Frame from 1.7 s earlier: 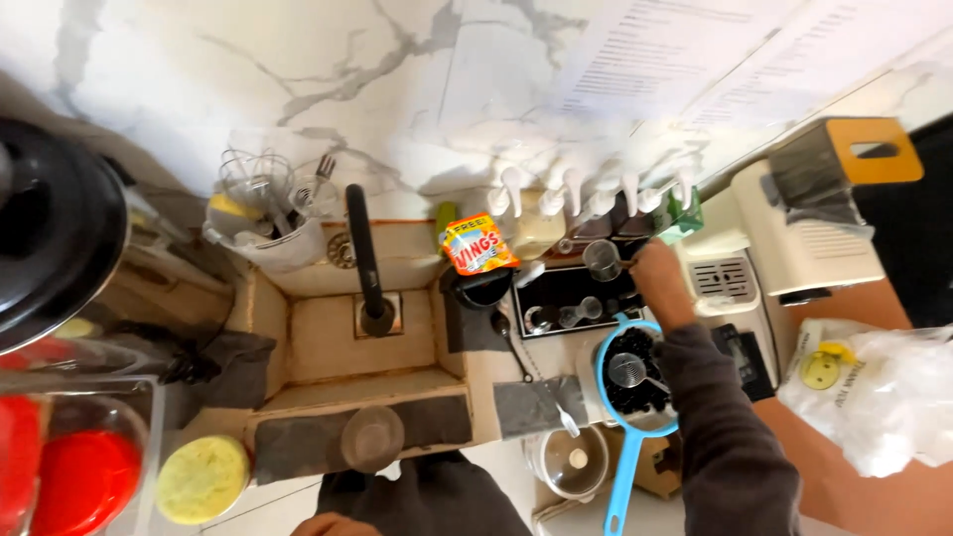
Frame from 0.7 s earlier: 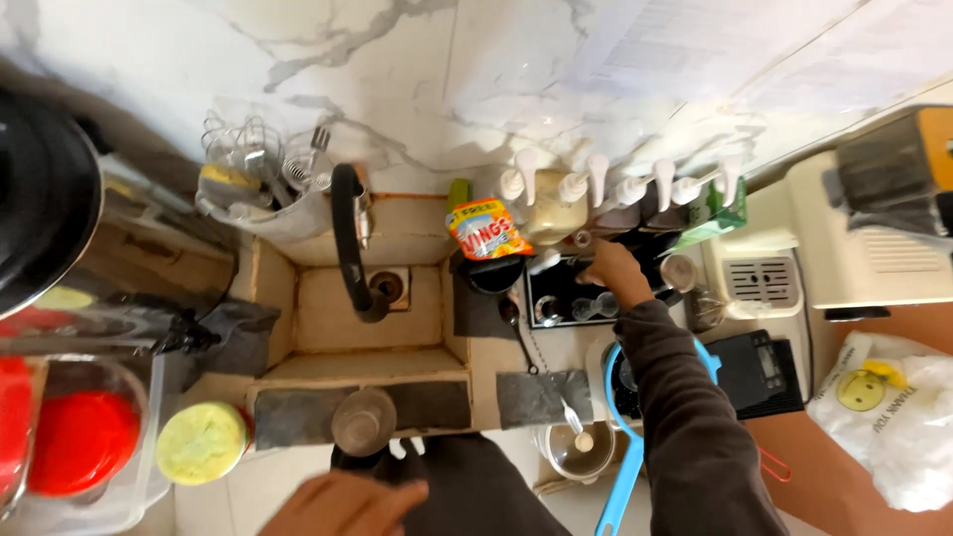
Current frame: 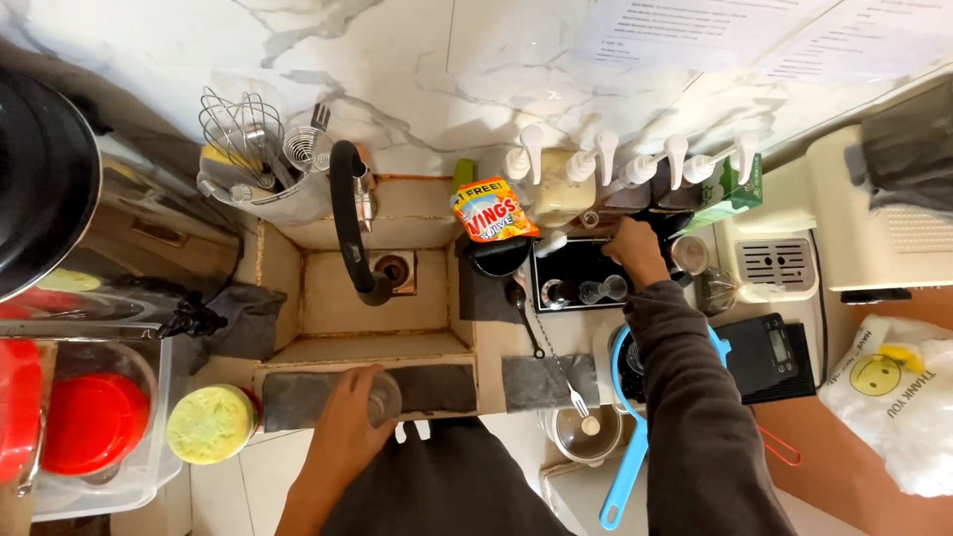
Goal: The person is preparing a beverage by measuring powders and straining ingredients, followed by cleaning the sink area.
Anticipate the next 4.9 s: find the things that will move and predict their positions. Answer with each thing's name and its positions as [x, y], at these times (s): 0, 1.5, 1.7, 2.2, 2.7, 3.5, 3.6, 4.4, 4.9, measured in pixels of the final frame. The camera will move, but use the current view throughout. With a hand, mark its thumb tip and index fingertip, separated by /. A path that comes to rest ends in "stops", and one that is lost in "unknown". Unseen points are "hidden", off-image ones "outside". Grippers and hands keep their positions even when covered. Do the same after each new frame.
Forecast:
small glass measuring cup: hidden [781, 307] [781, 311] [773, 309] [772, 311] [744, 311] [744, 311] [752, 305] [668, 286]
steel frothing pitcher: [688, 256] [688, 256] [688, 256] [688, 256] [688, 256] [688, 256] [688, 256] [704, 274] [734, 256]
left hand: [392, 424]/[384, 367] [662, 292]/[697, 263] [660, 284]/[696, 273] [648, 294]/[690, 256] [664, 285]/[691, 244] [641, 261]/[668, 222] [623, 266]/[651, 229] [702, 281]/[717, 282] [700, 236]/[761, 246]
right hand: [609, 253]/[622, 239] [758, 325]/[793, 295] [765, 330]/[797, 302] [760, 321]/[788, 295] [757, 323]/[787, 297] [724, 319]/[742, 294] [723, 317]/[742, 292] [740, 322]/[766, 301] [649, 301]/[669, 274]

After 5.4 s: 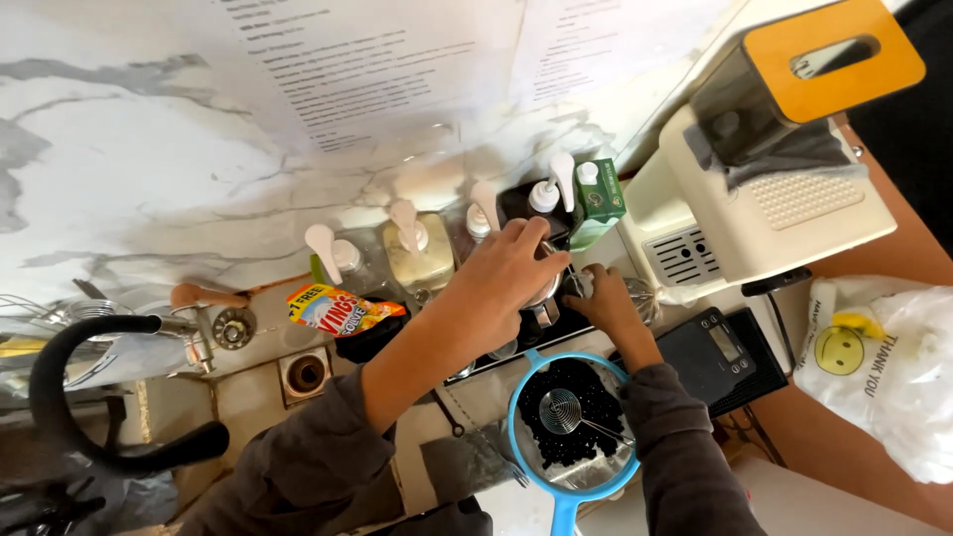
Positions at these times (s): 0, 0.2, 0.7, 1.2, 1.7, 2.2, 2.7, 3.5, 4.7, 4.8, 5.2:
small glass measuring cup: [579, 283] [572, 277] [572, 262] [566, 276] [559, 293] [559, 293] [559, 293] hidden hidden hidden hidden
steel frothing pitcher: [542, 283] [530, 282] [506, 280] [423, 369] [355, 466] [346, 484] [479, 400] [597, 315] [584, 307] stops
left hand: [501, 302]/[559, 263] [490, 305]/[545, 266] [471, 314]/[522, 267] [386, 424]/[428, 344] outside/[355, 442] outside/[350, 464] [478, 444]/[485, 360] [562, 268]/[578, 241] [518, 285]/[535, 266] [508, 285]/[528, 268] [495, 295]/[518, 274]
right hand: [565, 301]/[587, 272] [559, 298]/[583, 268] [552, 253]/[573, 244] [511, 300]/[533, 280] [452, 314]/[461, 293] [465, 326]/[487, 309] [516, 474]/[477, 357] [591, 357]/[597, 281] [577, 325]/[594, 260] [574, 329]/[598, 254] [568, 326]/[605, 259]

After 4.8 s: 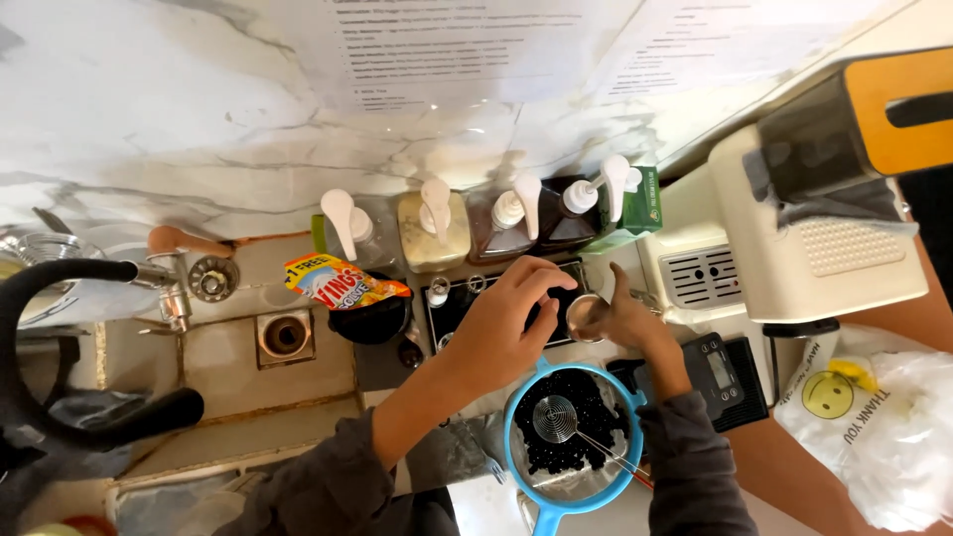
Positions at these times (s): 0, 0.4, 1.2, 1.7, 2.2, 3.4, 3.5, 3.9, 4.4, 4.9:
frosted plastic shaker cup: [229, 520] [229, 520] [229, 520] [229, 520] [223, 528] [527, 313] [522, 314] [378, 493] outside outside
frosted shaker lid: outside outside outside outside outside [555, 301] [547, 302] [391, 503] outside outside
left hand: [550, 301]/[575, 285] [536, 311]/[567, 294] [460, 413]/[445, 416] [418, 476]/[417, 468] [149, 529]/[173, 510] [270, 485]/[286, 450] [276, 486]/[291, 450] outside/[324, 452] outside/[309, 499] outside
right hand: [581, 339]/[617, 264] [577, 335]/[624, 271] [455, 459]/[466, 454] [456, 427]/[462, 423] outside/[218, 489] [503, 340]/[570, 273] [499, 343]/[566, 280] outside/[401, 434] outside/[359, 504] outside

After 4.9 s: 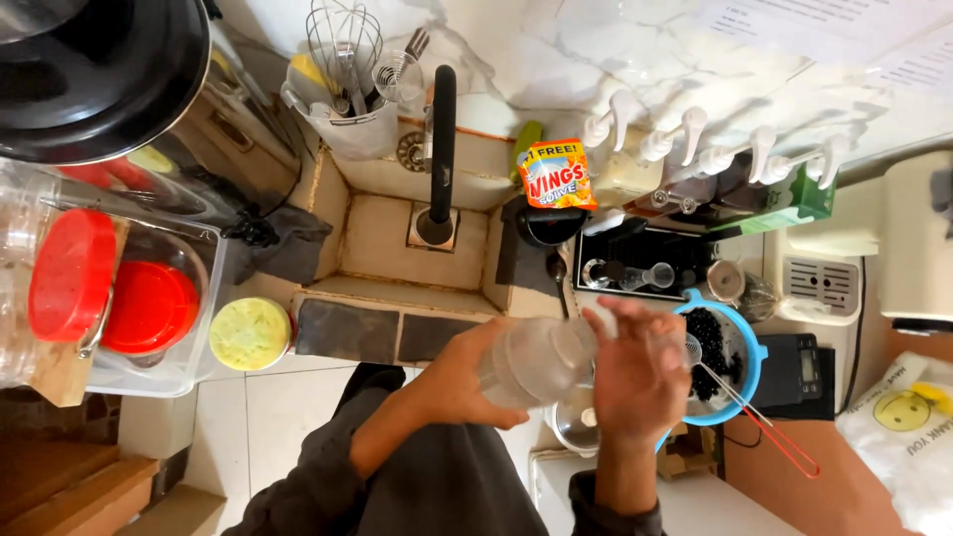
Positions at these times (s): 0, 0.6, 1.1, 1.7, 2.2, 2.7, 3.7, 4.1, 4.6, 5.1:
frosted plastic shaker cup: [517, 368] [507, 378] [523, 356] [471, 307] [483, 311] [514, 341] [498, 376] [498, 393] [503, 448] [541, 374]
frosted shaker lid: [569, 345] [567, 373] [602, 363] [491, 288] [511, 285] [547, 320] [547, 348] [506, 332] [520, 368] [562, 270]
dark brown spoon: [558, 278] [558, 278] [558, 278] [533, 326] [539, 305] stops
left hand: [516, 417]/[530, 337] [502, 433]/[519, 344] [513, 399]/[511, 314] [485, 345]/[459, 301] [511, 333]/[495, 297] [487, 290]/[488, 291] [445, 335]/[441, 336] [448, 322]/[454, 289] [522, 376]/[544, 364] [602, 285]/[578, 224]
right hand: [663, 354]/[652, 332] [518, 380]/[580, 348] [594, 338]/[579, 353] [571, 328]/[584, 329] [517, 329]/[521, 307] [533, 340]/[544, 320] [527, 375]/[544, 353] [520, 386]/[501, 363] [514, 445]/[488, 415] [508, 396]/[580, 353]

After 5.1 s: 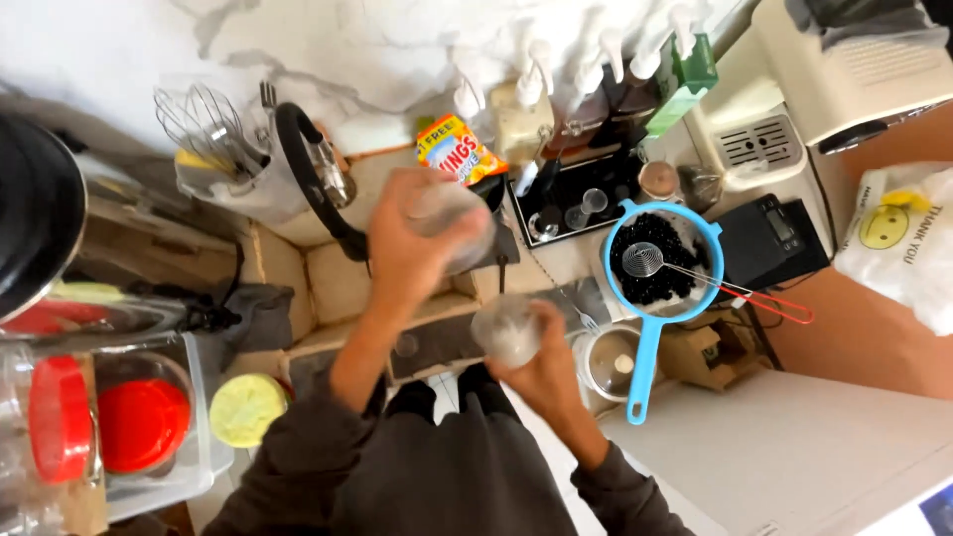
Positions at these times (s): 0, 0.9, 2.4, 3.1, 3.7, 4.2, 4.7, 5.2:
frosted plastic shaker cup: [508, 331] [607, 148] [579, 169] stops
frosted shaker lid: [451, 223] [400, 318] [593, 154] [582, 148] [596, 153] stops
dark brown spoon: [502, 278] [502, 278] [502, 278] [502, 278] [502, 278] [497, 297] [494, 298] [611, 134]
left hand: [492, 221]/[449, 178] [405, 304]/[398, 293] [441, 340]/[421, 319] [528, 283]/[513, 241] [491, 307]/[474, 281] [485, 335]/[479, 322] [437, 318]/[434, 310] [428, 324]/[428, 318]
right hand: [485, 363]/[535, 297] [614, 167]/[628, 120] [592, 154]/[609, 136] [531, 260]/[525, 242] [611, 136]/[611, 132] [501, 285]/[508, 285] [503, 284]/[510, 290] [657, 168]/[655, 156]

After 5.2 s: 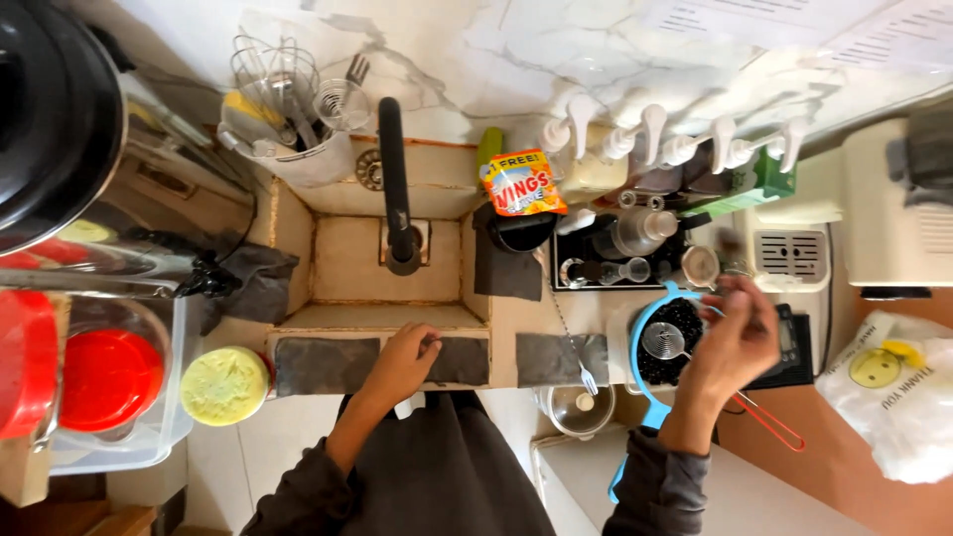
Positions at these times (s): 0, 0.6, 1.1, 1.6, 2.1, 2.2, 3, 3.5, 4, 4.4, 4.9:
dark brown spoon: [728, 265] [697, 241] [702, 262] [609, 293] [518, 323] [527, 320] outside outside outside outside outside
left hand: [440, 348]/[440, 340] [453, 358]/[454, 350] [474, 361]/[475, 353] [503, 359]/[502, 360] [376, 263]/[388, 251] [360, 255]/[367, 243] [560, 512]/[567, 513] outside outside outside outside
right hand: [739, 292]/[741, 279] [699, 241]/[698, 239] [737, 281]/[730, 273] [696, 330]/[694, 313] [555, 356]/[548, 336] [563, 361]/[554, 337] outside outside outside outside outside

